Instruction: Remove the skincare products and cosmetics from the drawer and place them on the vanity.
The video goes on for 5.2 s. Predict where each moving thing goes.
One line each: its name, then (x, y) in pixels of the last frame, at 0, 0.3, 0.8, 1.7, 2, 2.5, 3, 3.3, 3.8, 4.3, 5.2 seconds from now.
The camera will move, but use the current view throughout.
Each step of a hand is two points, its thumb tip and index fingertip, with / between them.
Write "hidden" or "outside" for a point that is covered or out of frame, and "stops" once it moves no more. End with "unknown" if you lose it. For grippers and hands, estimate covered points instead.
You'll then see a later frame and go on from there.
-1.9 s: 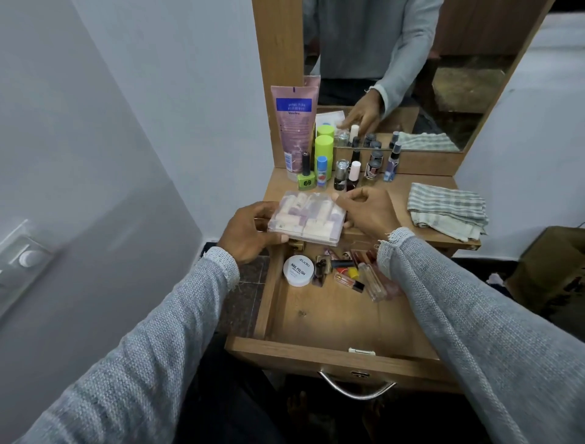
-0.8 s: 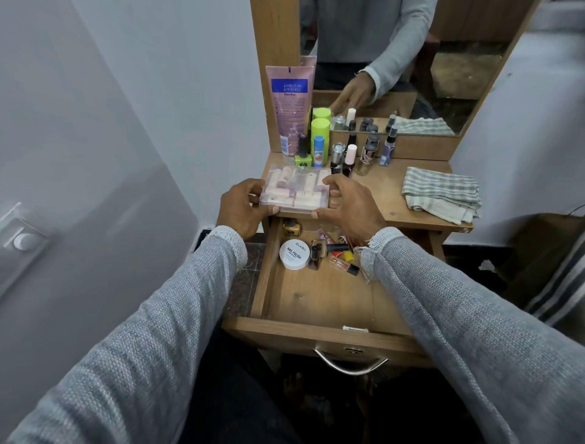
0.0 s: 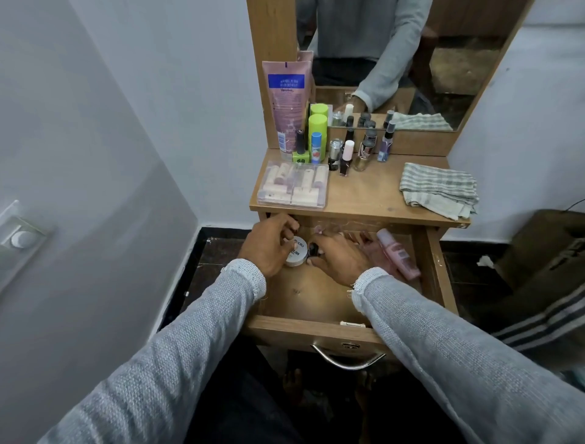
dark red nail polish bottle: (314, 251) (322, 241) (364, 170) (358, 165) stops
beige nail polish bottle: (326, 242) (326, 242) (326, 242) (326, 242) (326, 242) (332, 243) (392, 165) (387, 156) (398, 150) stops
yellow nail polish bottle: hidden hidden hidden hidden hidden hidden hidden hidden (307, 223) (335, 215) (347, 163)
left hand: (294, 244)/(298, 229) (301, 247)/(307, 231) (319, 205)/(321, 191) (300, 251)/(301, 225) (304, 246)/(298, 226) (307, 243)/(298, 224) (311, 238)/(310, 220) (313, 238)/(310, 219) (308, 244)/(315, 232) (331, 218)/(345, 204) (336, 171)/(350, 154)
right hand: (309, 259)/(310, 244) (316, 246)/(318, 237) (360, 173)/(366, 157) (338, 215)/(340, 214) (327, 251)/(323, 226) (327, 248)/(327, 240) (374, 162)/(387, 164) (370, 156)/(381, 155) (371, 148)/(386, 145) (383, 142)/(397, 133) (386, 166)/(395, 159)

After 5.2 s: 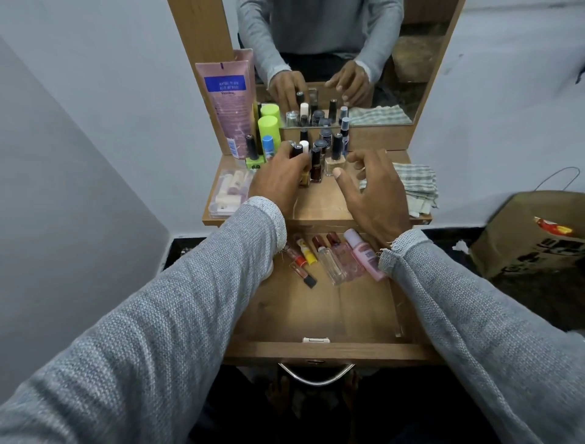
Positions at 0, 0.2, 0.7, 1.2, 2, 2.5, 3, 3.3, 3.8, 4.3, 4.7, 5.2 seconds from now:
lip balm with red cap: (294, 255) (294, 255) (294, 255) hidden hidden (313, 224) (326, 168) (328, 170) (324, 167) stops
lip balm with yellow cap: (305, 250) (305, 250) (305, 250) hidden hidden (345, 229) (349, 163) (344, 164) (337, 163) stops
left hand: (291, 176)/(304, 157) (290, 178)/(303, 159) (297, 176)/(299, 162) (284, 242)/(285, 241) (290, 273)/(295, 244) (304, 238)/(300, 227) (323, 186)/(317, 180) (327, 186)/(321, 182) (324, 181)/(317, 175) stops
right hand: (338, 168)/(349, 159) (336, 173)/(344, 165) (330, 188)/(336, 186) (290, 253)/(297, 239) (293, 270)/(304, 247) (333, 213)/(329, 214) (342, 173)/(344, 152) (337, 175)/(341, 156) (332, 185)/(336, 172) stops

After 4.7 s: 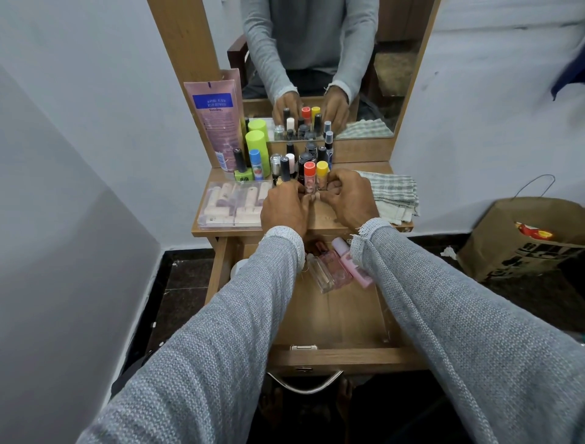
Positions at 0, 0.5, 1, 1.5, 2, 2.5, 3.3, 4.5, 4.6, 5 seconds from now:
lip balm with yellow cap: (322, 176) (321, 174) (320, 174) (323, 180) (335, 181) (352, 178) (333, 176) (327, 171) stops
left hand: (312, 192)/(304, 188) (310, 193)/(305, 189) (308, 195)/(304, 190) (311, 194)/(304, 190) (309, 193)/(303, 190) (310, 197)/(301, 190) (306, 198)/(300, 191) (301, 201)/(300, 193) (300, 201)/(301, 194) (299, 195)/(300, 193)
right hand: (317, 195)/(322, 185) (319, 193)/(323, 186) (318, 196)/(323, 186) (316, 197)/(322, 184) (328, 187)/(331, 184) (334, 187)/(348, 192) (325, 178)/(336, 178) (309, 163)/(317, 147) (299, 168)/(305, 151) (315, 178)/(321, 173)

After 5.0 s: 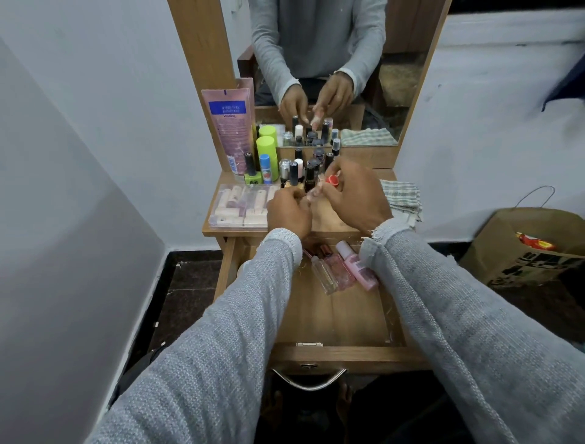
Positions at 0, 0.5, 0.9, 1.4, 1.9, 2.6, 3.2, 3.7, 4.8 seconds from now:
slim clear perfume bottle: (324, 273) (324, 273) (324, 273) (324, 273) (324, 273) (324, 273) (328, 277) (325, 272) (248, 215)
left hand: (306, 198)/(307, 197) (315, 175)/(313, 174) (318, 181)/(315, 175) (321, 179)/(317, 176) (318, 188)/(314, 182) (320, 263)/(312, 253) (337, 305)/(316, 246) (332, 291)/(322, 254) (267, 242)/(251, 190)
right hand: (322, 182)/(328, 177) (325, 196)/(333, 187) (339, 201)/(345, 190) (331, 194)/(341, 183) (335, 196)/(342, 174) (343, 271)/(347, 254) (332, 288)/(330, 259) (331, 267)/(338, 257) (332, 268)/(323, 248)

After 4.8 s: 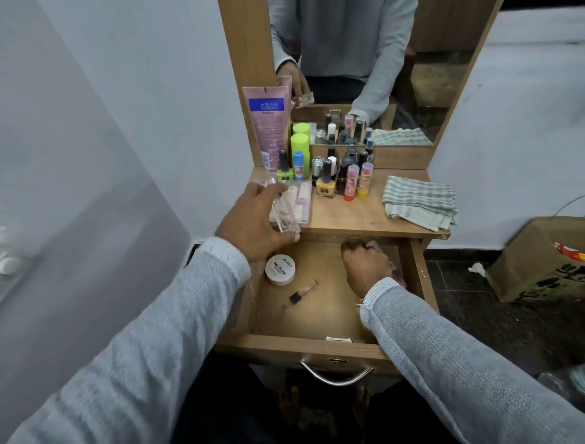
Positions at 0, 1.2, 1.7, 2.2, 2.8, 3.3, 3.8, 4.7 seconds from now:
slim clear perfume bottle: (282, 210) (276, 193) stops
pink glass perfume bottle: hidden (297, 203) (291, 201) (291, 193) (294, 197) stops
pink bottle with pale cap: (385, 260) (385, 260) (385, 260) (385, 260) (385, 260) (376, 257) (371, 279) (328, 186)
left hand: (301, 236)/(286, 185) (280, 219)/(282, 181) (285, 225)/(283, 182) (288, 220)/(282, 177) (287, 235)/(269, 177) (316, 261)/(315, 249) (324, 263)/(322, 256) (311, 251)/(308, 249)
right hand: (360, 267)/(351, 247) (287, 186)/(291, 178) (284, 178)/(291, 181) (288, 205)/(291, 181) (362, 223)/(373, 230) (374, 264)/(373, 252) (362, 279)/(371, 267) (322, 194)/(333, 170)

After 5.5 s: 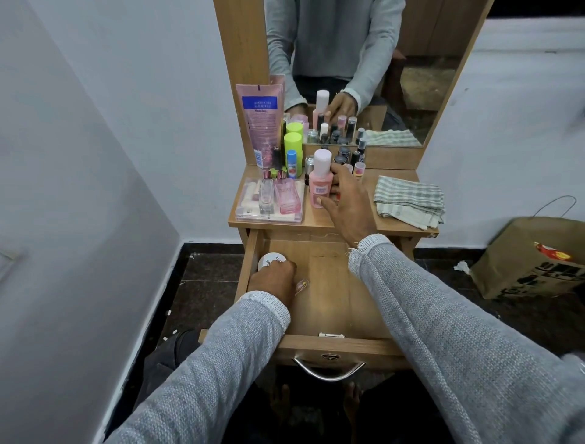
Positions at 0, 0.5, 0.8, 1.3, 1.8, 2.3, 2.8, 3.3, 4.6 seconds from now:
lip gloss with black cap: (299, 287) (300, 286) (316, 270) (344, 236) (346, 207) stops
round white jar: (271, 263) (271, 263) (271, 263) (271, 263) (283, 269) (321, 259) (272, 183) (279, 180) (278, 181)
left hand: (288, 283)/(290, 270) (291, 289)/(288, 278) (313, 276)/(310, 279) (303, 262)/(298, 246) (275, 269)/(282, 253) (325, 278)/(323, 237) (286, 198)/(272, 163) (291, 192)/(274, 157) (353, 328)/(348, 318)
right hand: (317, 200)/(326, 166) (327, 211)/(337, 180) (329, 261)/(326, 241) (345, 239)/(345, 228) (355, 208)/(350, 198) (356, 209)/(356, 195) (353, 202)/(355, 196) (352, 206)/(355, 198) (385, 220)/(387, 211)

